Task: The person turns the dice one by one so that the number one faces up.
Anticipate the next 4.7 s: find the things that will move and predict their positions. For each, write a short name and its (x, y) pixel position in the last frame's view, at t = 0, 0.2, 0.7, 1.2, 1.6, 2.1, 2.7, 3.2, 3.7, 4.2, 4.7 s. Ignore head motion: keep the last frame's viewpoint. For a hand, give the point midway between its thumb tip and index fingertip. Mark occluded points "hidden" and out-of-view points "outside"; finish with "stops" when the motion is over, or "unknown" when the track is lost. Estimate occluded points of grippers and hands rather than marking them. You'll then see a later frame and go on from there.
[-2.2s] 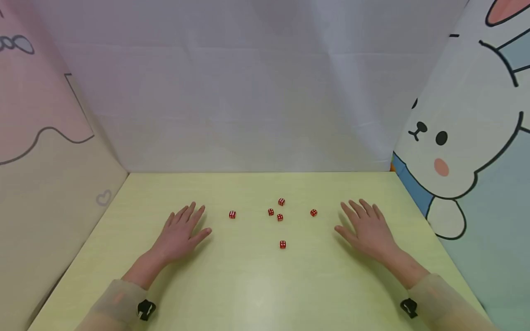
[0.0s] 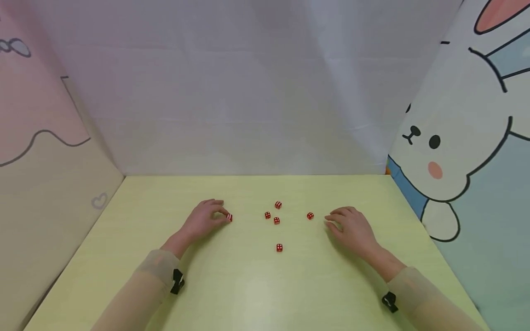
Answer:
right hand: (325, 222) (324, 219) (319, 215) (312, 213) (309, 215) (311, 217) stops

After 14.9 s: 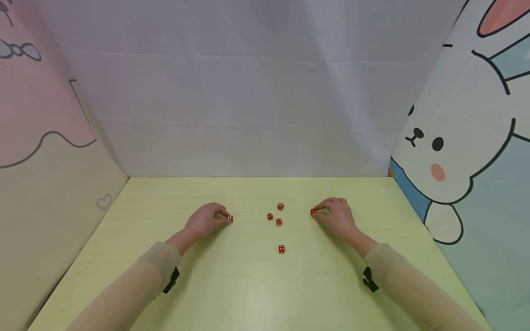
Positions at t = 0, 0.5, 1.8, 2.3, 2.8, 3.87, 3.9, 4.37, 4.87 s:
red die with white pips: (282, 248) (282, 248) (282, 248) (282, 248) (282, 248) (282, 246) (283, 245) (299, 237) (312, 234)
right hand: (313, 213) (313, 213) (321, 219) (298, 236) (284, 250) (283, 248) (284, 248) (300, 240) (312, 236)

